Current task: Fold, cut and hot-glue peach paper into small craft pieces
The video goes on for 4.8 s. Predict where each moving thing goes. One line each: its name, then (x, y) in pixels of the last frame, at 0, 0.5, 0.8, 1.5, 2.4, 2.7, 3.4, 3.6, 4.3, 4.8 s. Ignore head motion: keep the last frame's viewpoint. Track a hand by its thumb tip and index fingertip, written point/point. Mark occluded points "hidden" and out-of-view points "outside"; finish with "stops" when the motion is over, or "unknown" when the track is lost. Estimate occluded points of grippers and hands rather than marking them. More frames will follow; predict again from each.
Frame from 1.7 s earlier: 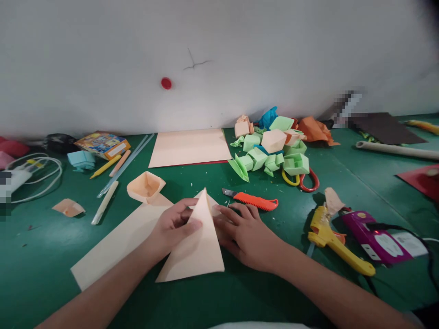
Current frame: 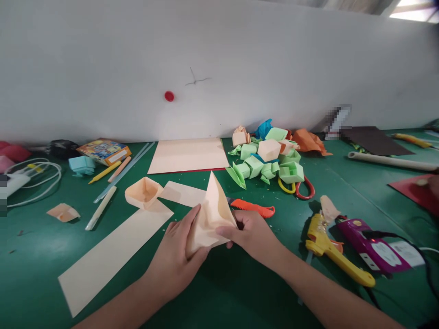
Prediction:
creased peach paper square: (213, 218) (207, 210) (201, 209) (205, 220) (213, 238) (215, 242) (210, 249) (212, 251) (210, 233) (212, 235)
left hand: (204, 240)/(199, 205) (195, 227)/(200, 222) (193, 219)/(192, 222) (182, 213)/(176, 191) (180, 223)/(192, 221) (179, 234)/(208, 232) (182, 238)/(208, 233) (191, 257)/(216, 243) (200, 255)/(214, 238) (202, 254)/(213, 244)
right hand: (215, 229)/(225, 234) (216, 228)/(219, 231) (229, 217)/(226, 212) (233, 218)/(237, 230) (245, 220)/(231, 223) (239, 229)/(216, 226) (238, 229)/(213, 230) (234, 234)/(214, 232) (227, 246)/(213, 236) (229, 242)/(220, 244)

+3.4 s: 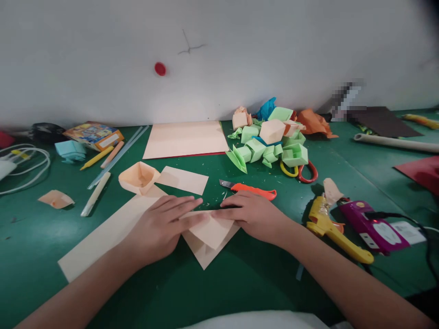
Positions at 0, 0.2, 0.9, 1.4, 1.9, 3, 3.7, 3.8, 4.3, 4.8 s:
creased peach paper square: (209, 232) (211, 234) (209, 217) (211, 218) stops
left hand: (180, 222)/(207, 217) (189, 240)/(215, 227) (198, 238)/(212, 222) (200, 237)/(212, 227) (198, 238)/(212, 234) (203, 244)/(222, 248) (203, 242)/(219, 243) (203, 241)/(219, 244) (201, 242)/(216, 245) (190, 254)/(215, 246)
right hand: (237, 212)/(212, 214) (233, 217)/(212, 216) (226, 229)/(211, 219) (228, 225)/(219, 227) (222, 233)/(208, 220) (225, 236)/(211, 216) (228, 235)/(218, 229) (226, 237)/(215, 226) (220, 240)/(214, 222) (220, 244)/(211, 231)

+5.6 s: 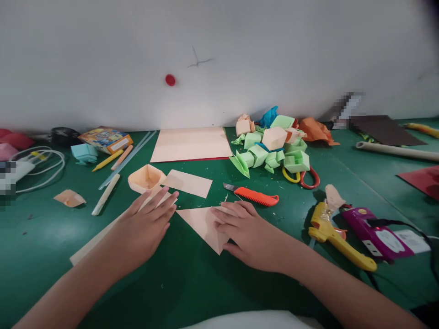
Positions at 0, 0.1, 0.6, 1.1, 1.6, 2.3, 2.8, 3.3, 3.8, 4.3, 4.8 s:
left hand: (166, 223)/(178, 210) (166, 220)/(176, 208) (192, 246)/(207, 221) (196, 249)/(210, 219) (196, 249)/(215, 229) (196, 249)/(215, 230) (194, 248)/(213, 231) (207, 257)/(218, 240) (210, 255)/(216, 247) (212, 259)/(218, 249) (211, 254)/(215, 251)
right hand: (226, 245)/(216, 231) (226, 245)/(216, 232) (225, 244)/(213, 231) (226, 235)/(212, 228) (231, 231)/(212, 231) (246, 224)/(233, 214) (255, 211)/(241, 200) (245, 218)/(231, 217) (242, 222)/(229, 226) (236, 236)/(224, 226) (231, 242)/(221, 226)

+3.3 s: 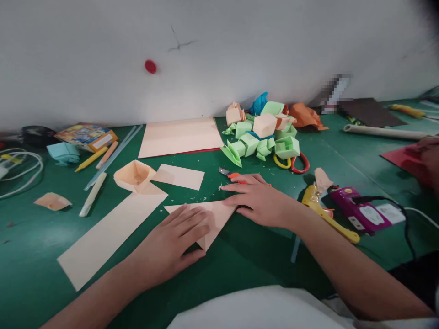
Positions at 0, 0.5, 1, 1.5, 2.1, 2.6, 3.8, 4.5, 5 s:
creased peach paper square: (209, 218) (208, 217) (205, 216) (203, 217) (200, 214) (178, 222) (202, 236) (203, 239) (203, 239)
left hand: (203, 247)/(213, 230) (204, 245)/(210, 237) (207, 249)/(212, 238) (206, 244)/(210, 241) (201, 239)/(204, 244) (142, 196)/(149, 202) (183, 214)/(186, 219) (185, 223)/(178, 234) (187, 223)/(177, 236)
right hand: (238, 207)/(224, 207) (235, 211)/(223, 216) (229, 225)/(218, 216) (225, 231)/(215, 217) (225, 219)/(213, 204) (242, 213)/(212, 195) (225, 194)/(225, 203) (227, 204)/(228, 213) (230, 196)/(232, 215)

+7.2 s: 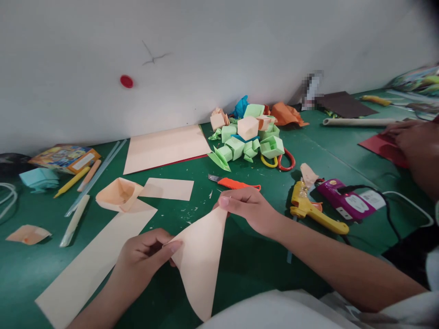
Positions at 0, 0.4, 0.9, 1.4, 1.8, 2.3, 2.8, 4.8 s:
creased peach paper square: (200, 256) (198, 255) (198, 253) (196, 252) (195, 252) (193, 247) (194, 240) (183, 201)
left hand: (180, 237)/(175, 257) (180, 236)/(173, 254) (178, 235)/(173, 249) (178, 233)/(172, 247) (178, 231)/(173, 246) (175, 229)/(171, 243) (170, 222)/(170, 234) (175, 159)/(175, 162)
right hand: (219, 198)/(223, 219) (218, 200)/(224, 221) (218, 198)/(218, 219) (213, 207)/(221, 222) (211, 214)/(218, 229) (208, 239)/(211, 247) (211, 228)/(217, 236) (216, 240)/(229, 237)

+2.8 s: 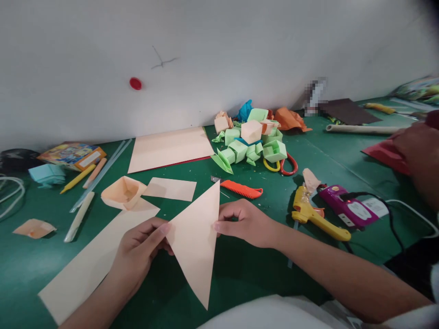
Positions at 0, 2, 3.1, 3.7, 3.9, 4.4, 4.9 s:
creased peach paper square: (196, 239) (187, 201) (174, 182) (193, 194) (193, 192) (198, 187) (202, 177)
left hand: (173, 221)/(172, 233) (181, 160)/(181, 162) (160, 152)/(157, 157) (179, 158)/(173, 171) (172, 154)/(174, 166) (173, 160)/(173, 156) (172, 166)/(170, 164)
right hand: (213, 228)/(218, 237) (218, 240)/(231, 238) (223, 233)/(230, 239) (214, 211)/(210, 184) (217, 207)/(215, 181) (226, 186)/(217, 197) (230, 181)/(223, 193)

